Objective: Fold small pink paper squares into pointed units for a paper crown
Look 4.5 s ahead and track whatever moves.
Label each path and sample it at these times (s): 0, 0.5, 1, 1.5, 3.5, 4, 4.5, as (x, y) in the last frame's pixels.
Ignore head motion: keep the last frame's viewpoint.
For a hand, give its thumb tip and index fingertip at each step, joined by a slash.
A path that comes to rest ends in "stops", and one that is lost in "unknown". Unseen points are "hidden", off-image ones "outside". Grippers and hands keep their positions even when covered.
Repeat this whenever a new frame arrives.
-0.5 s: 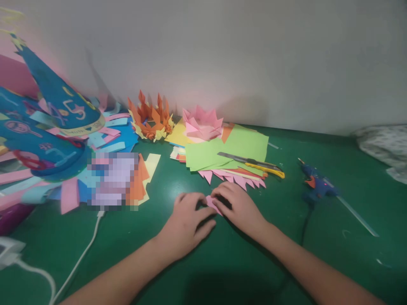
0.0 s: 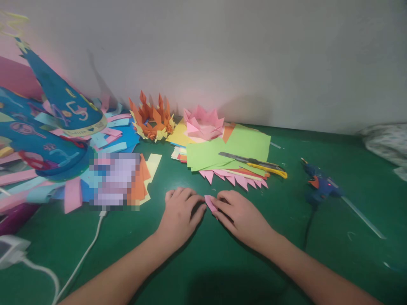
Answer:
left hand: (216, 207)/(216, 206) (216, 208)/(221, 204) (218, 209)/(224, 204) stops
right hand: (227, 212)/(221, 205) (226, 214)/(222, 210) (227, 214)/(221, 209) (226, 214)/(221, 208) (227, 215)/(223, 214) stops

